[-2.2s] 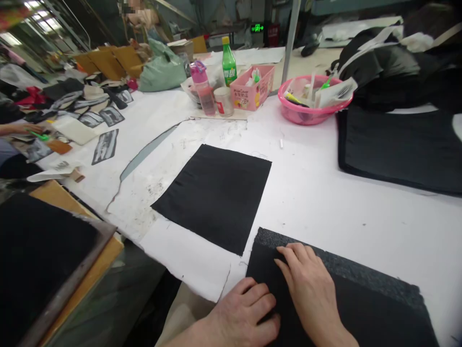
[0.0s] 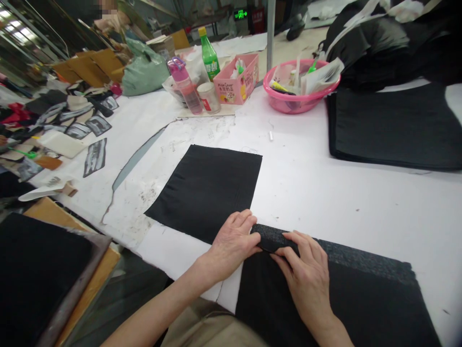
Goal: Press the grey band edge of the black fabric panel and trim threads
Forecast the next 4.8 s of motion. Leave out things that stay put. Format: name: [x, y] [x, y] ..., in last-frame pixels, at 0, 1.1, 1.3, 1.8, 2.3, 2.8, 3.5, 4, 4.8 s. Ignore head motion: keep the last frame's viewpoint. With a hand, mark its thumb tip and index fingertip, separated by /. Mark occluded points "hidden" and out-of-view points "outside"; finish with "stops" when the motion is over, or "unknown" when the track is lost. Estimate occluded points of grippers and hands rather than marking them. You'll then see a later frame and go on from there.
black fabric panel with grey band: [332, 300] [333, 311] [324, 307] [332, 299] [328, 290] [327, 290] [327, 290] [330, 293] [337, 307]
left hand: [262, 249]/[255, 242] [268, 251]/[264, 250] [268, 251]/[264, 248] [267, 246]/[265, 243] [256, 242]/[260, 241] [255, 242]/[260, 239] [256, 242]/[259, 243] [254, 245]/[258, 241] [246, 243]/[253, 234]

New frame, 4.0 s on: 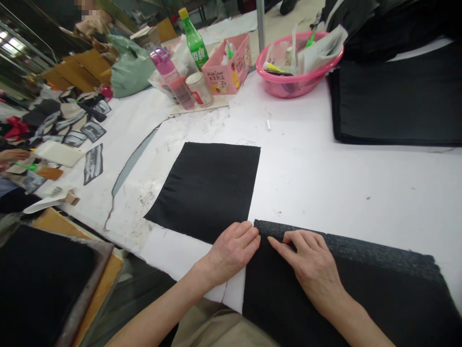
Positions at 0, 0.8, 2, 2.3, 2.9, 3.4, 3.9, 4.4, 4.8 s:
black fabric panel with grey band: [342, 294] [352, 310] [347, 302] [347, 301] [347, 305] [351, 310] stops
left hand: [257, 244]/[261, 240] [248, 243]/[255, 233] [251, 252]/[258, 234] [249, 251]/[255, 235] [252, 253]/[256, 244] [262, 257]/[270, 239] [263, 257]/[274, 241] [265, 254]/[277, 238] [267, 258]/[279, 242]
right hand: [284, 246]/[271, 239] [285, 250]/[272, 240] [284, 251]/[271, 241] [284, 251]/[271, 241] [284, 252]/[271, 240] [289, 249]/[279, 242] [301, 252]/[286, 244] stops

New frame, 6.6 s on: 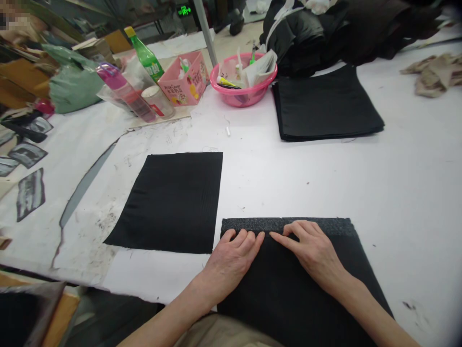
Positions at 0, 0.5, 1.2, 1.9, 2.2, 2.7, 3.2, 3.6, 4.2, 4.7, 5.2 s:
black fabric panel with grey band: [295, 280] [295, 282] [296, 283] [298, 281] [299, 281] [298, 278] [297, 276] [294, 275] stops
left hand: [249, 249]/[264, 234] [256, 248]/[272, 235] [274, 246]/[291, 235] [286, 246]/[304, 235] [294, 246]/[311, 236] [306, 247]/[323, 235] [316, 249]/[331, 237] [324, 248]/[337, 237] [335, 251]/[346, 238] [337, 252]/[348, 237] [345, 252]/[346, 246]
right hand: [287, 240]/[272, 233] [301, 241]/[286, 235] [317, 240]/[300, 235] [333, 241]/[316, 236] [343, 241]/[326, 235] [354, 241]/[335, 236] [367, 242]/[343, 237] [367, 245]/[345, 237] [377, 243]/[356, 236] [375, 244]/[361, 239] [379, 247]/[361, 238]

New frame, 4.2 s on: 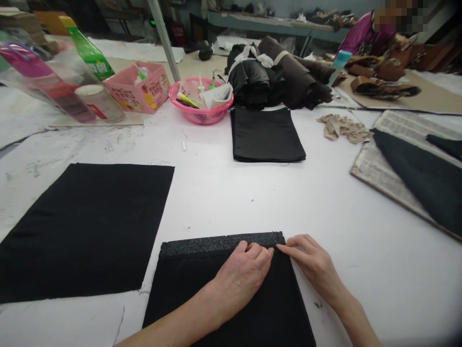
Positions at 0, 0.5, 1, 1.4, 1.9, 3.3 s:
left hand: [263, 263]/[273, 249] [265, 264]/[275, 249] [271, 263]/[273, 257] [271, 262]/[277, 257] [273, 263]/[278, 256] [267, 269]/[276, 254]
right hand: [294, 251]/[280, 247] [293, 252]/[284, 249] [296, 255]/[283, 248] [297, 253]/[289, 245] [297, 257]/[286, 249] [301, 258]/[289, 246]

